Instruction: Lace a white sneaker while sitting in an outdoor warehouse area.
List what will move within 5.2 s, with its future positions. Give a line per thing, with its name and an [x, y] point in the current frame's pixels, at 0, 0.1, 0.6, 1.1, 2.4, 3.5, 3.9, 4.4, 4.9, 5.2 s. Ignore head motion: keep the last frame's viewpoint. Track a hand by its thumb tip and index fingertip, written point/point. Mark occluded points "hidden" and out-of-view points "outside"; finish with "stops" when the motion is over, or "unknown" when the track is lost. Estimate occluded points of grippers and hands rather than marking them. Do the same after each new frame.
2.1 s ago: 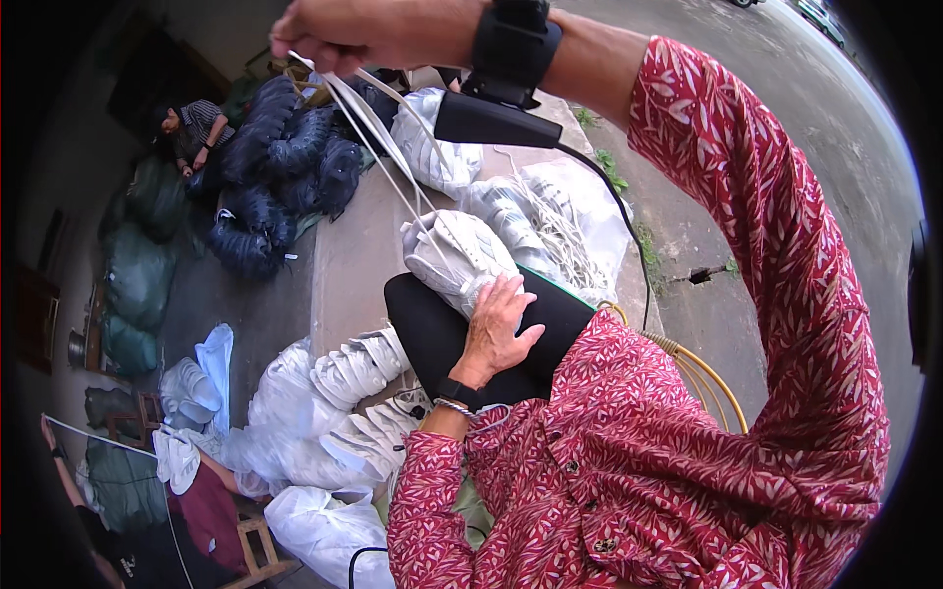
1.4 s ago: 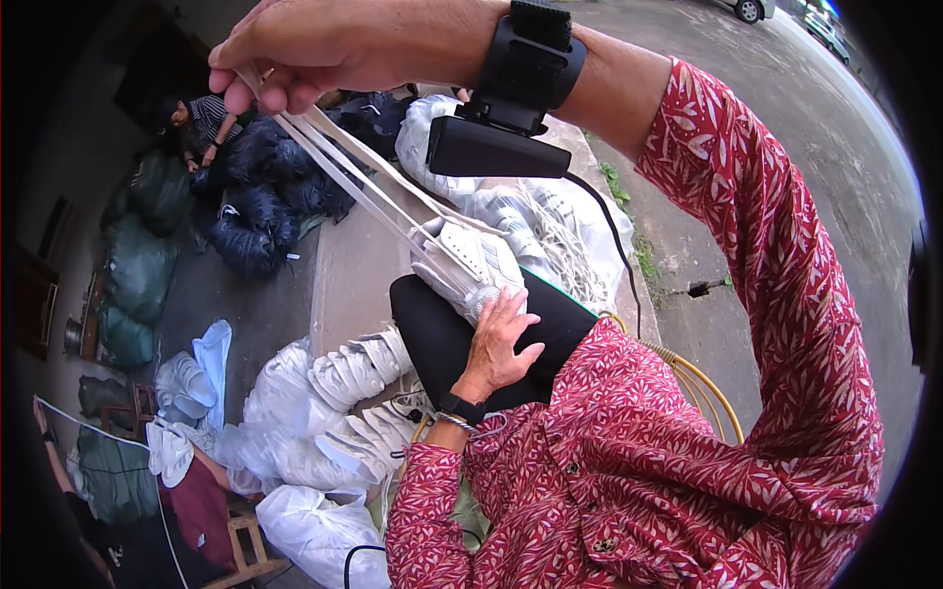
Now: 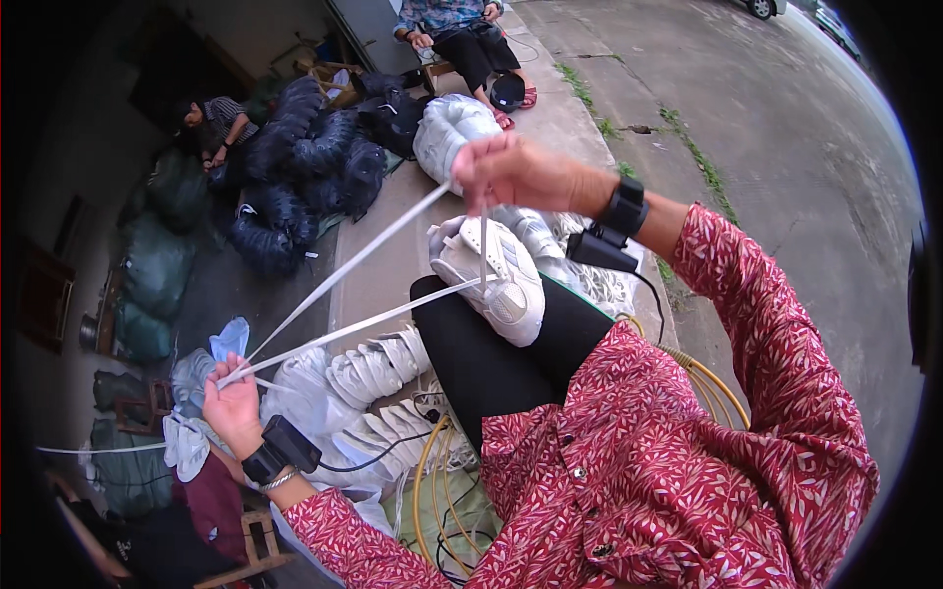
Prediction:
white shoelace: [376, 318] [398, 331] [441, 343] [493, 282] [496, 282] [475, 318] [474, 324] [507, 289] [481, 296] [515, 286]
left hand: [207, 375]/[212, 371] [226, 404]/[232, 404] [290, 527]/[295, 531] [338, 351]/[345, 345] [468, 290]/[464, 294] [463, 307]/[461, 293] [466, 312]/[462, 301] [475, 281]/[473, 279] [594, 327]/[585, 333] [490, 284]/[484, 282]
right hand: [476, 178]/[468, 182] [530, 67]/[524, 76] [771, 69]/[774, 74] [831, 175]/[832, 179] [507, 259]/[505, 258] [465, 293]/[449, 276] [465, 299]/[455, 285] [492, 278]/[493, 270] [483, 265]/[480, 256] [508, 266]/[489, 258]

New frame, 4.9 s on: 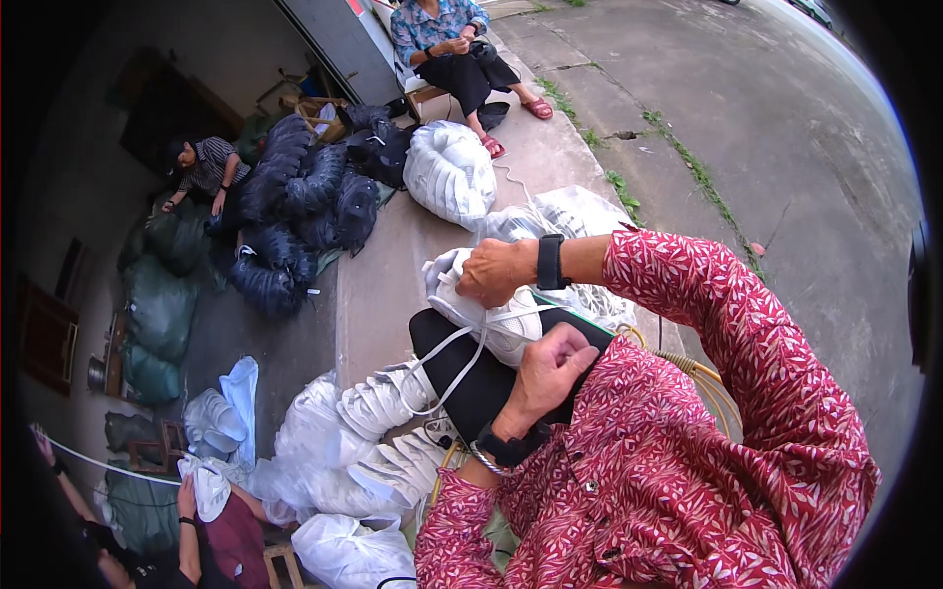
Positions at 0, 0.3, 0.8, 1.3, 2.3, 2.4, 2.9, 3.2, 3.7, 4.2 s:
white shoelace: [480, 327] [514, 313] [521, 313] [518, 314] [478, 313] [481, 314] [464, 330] [470, 327] [477, 311] [483, 303]
left hand: [592, 347]/[583, 354] [488, 314]/[483, 312] [478, 299]/[474, 291] [485, 302]/[482, 295] [378, 347]/[383, 343] [377, 354]/[382, 349] [289, 485]/[305, 487] [474, 363]/[465, 359] [460, 342]/[449, 348] [450, 308]/[455, 327]
right hand: [481, 296]/[477, 287] [504, 295]/[486, 288] [506, 300]/[490, 284] [499, 302]/[489, 290] [542, 130]/[535, 134] [582, 115]/[573, 117] [487, 301]/[471, 293] [497, 301]/[498, 295] [524, 220]/[528, 216] [544, 202]/[545, 201]

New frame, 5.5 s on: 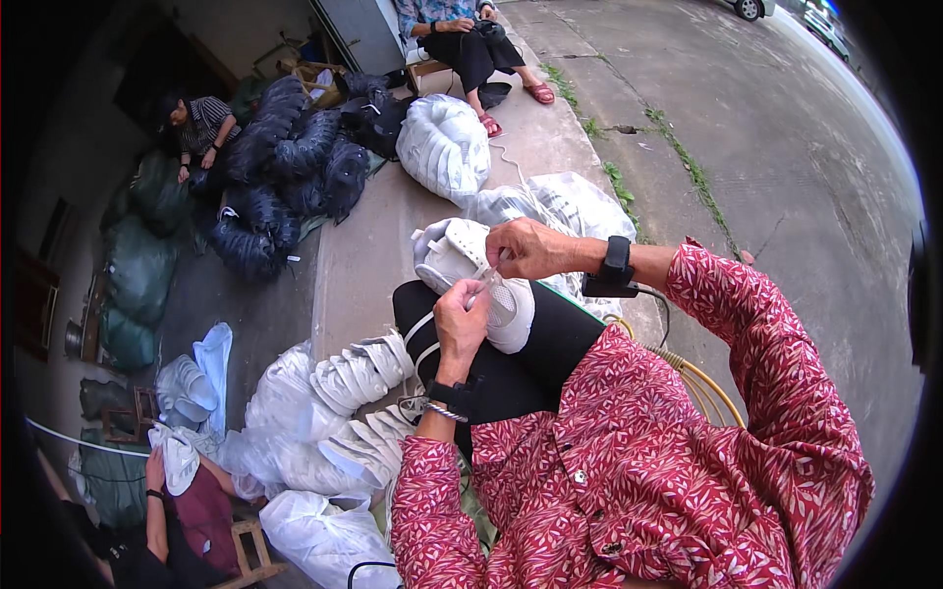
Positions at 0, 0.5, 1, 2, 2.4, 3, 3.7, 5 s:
white shoelace: [480, 284] [471, 282] [473, 284] [467, 283] [444, 299] [460, 289] [496, 276] [486, 286]
left hand: [485, 290]/[482, 284] [471, 287]/[462, 282] [453, 304]/[453, 311] [438, 294]/[440, 300] [370, 329]/[376, 349] [405, 293]/[379, 283] [449, 302]/[452, 305] [443, 300]/[441, 282]
right hand: [505, 272]/[499, 263] [490, 277]/[485, 262] [496, 253]/[491, 256] [495, 265]/[510, 275] [480, 260]/[494, 272] [581, 176]/[558, 168] [770, 170]/[764, 160] [513, 251]/[510, 260]

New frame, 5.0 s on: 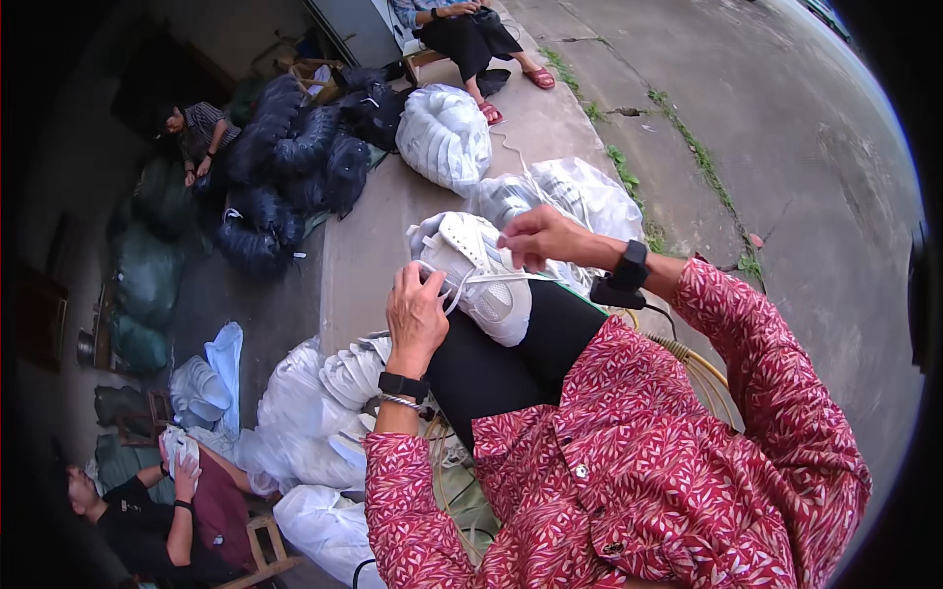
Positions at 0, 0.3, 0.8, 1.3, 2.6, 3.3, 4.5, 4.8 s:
white shoelace: [483, 278] [455, 307] [478, 276] [460, 287] [493, 281] [498, 283] [467, 272] [463, 276]
left hand: [441, 294]/[438, 276] [438, 303]/[436, 288] [451, 295]/[442, 274] [545, 303]/[543, 308] [468, 263]/[472, 255] [462, 259]/[462, 261] [288, 429]/[295, 423] [299, 422]/[310, 427]
right hand: [509, 242]/[507, 251] [451, 285]/[458, 289] [490, 233]/[489, 229] [503, 260]/[491, 254] [492, 253]/[476, 241] [493, 257]/[485, 252] [556, 126]/[550, 133] [475, 225]/[479, 237]

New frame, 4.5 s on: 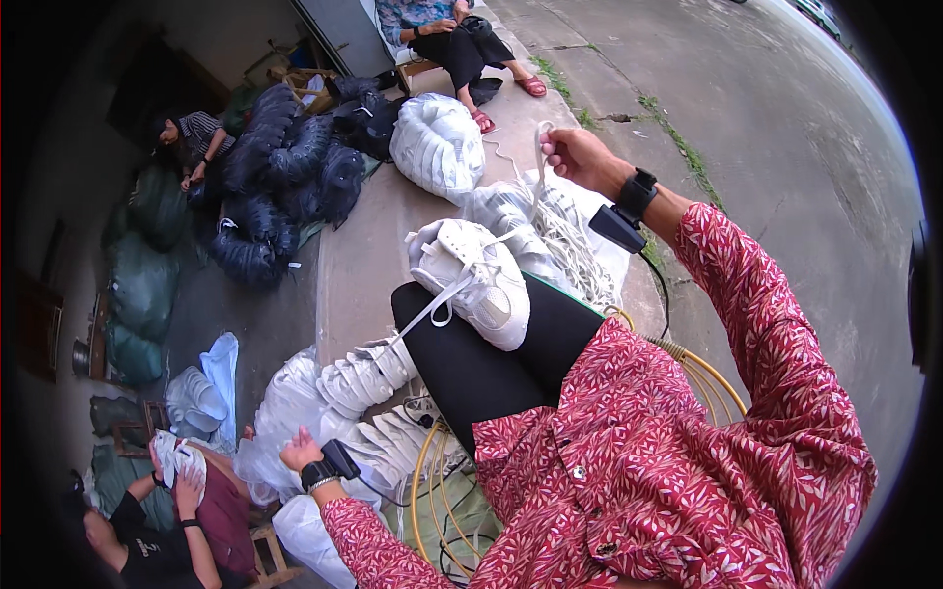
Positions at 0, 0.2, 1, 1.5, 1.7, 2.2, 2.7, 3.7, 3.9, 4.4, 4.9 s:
white shoelace: [463, 281] [459, 284] [464, 271] [454, 285] [458, 277] [452, 290] [465, 276] [488, 265] [491, 266] [486, 271] [474, 276]
left hand: [287, 438]/[294, 432] [298, 431]/[309, 436] [442, 312]/[433, 305] [393, 343]/[397, 356] [397, 324]/[395, 329] [441, 299]/[438, 279] [446, 307]/[441, 285] [442, 299]/[452, 308] [445, 300]/[453, 311] [441, 294]/[447, 305] [441, 307]/[430, 275]
right hand: [548, 136]/[542, 143] [471, 235]/[475, 246] [517, 178]/[517, 172] [502, 189]/[500, 182] [503, 189]/[499, 179] [466, 273]/[461, 267] [488, 242]/[486, 234] [730, 169]/[729, 170] [727, 171]/[725, 173] [633, 172]/[629, 169] [499, 259]/[487, 256]

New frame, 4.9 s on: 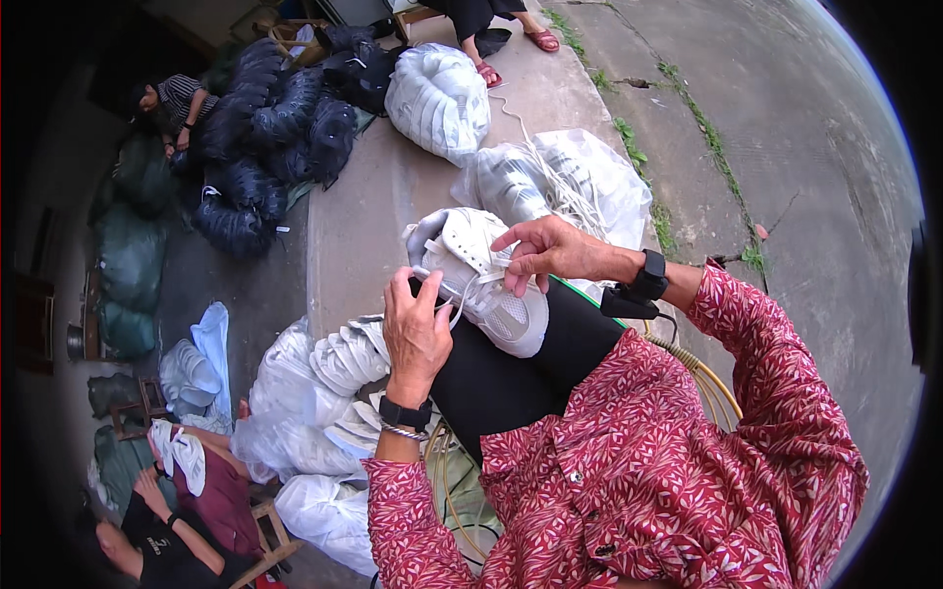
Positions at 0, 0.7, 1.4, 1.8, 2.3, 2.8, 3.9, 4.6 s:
white sneaker: [480, 280] [483, 279] [480, 278] [488, 282] [484, 287] [488, 300] [488, 314] [492, 306]
white shoelace: [483, 277] [486, 288] [475, 293] [491, 289] [489, 298] [482, 306] [470, 338] [487, 315]
left hand: [446, 307]/[436, 274] [455, 301]/[447, 297] [531, 321]/[521, 321] [472, 287]/[470, 269] [480, 293]/[481, 277] [466, 289]/[470, 284] [449, 315]/[450, 315] [462, 306]/[456, 307]
right hand: [512, 262]/[498, 255] [505, 275]/[508, 274] [512, 274]/[512, 271] [511, 271]/[515, 267] [503, 287]/[515, 280] [495, 279]/[464, 265] [470, 316]/[469, 309] [493, 280]/[489, 270]

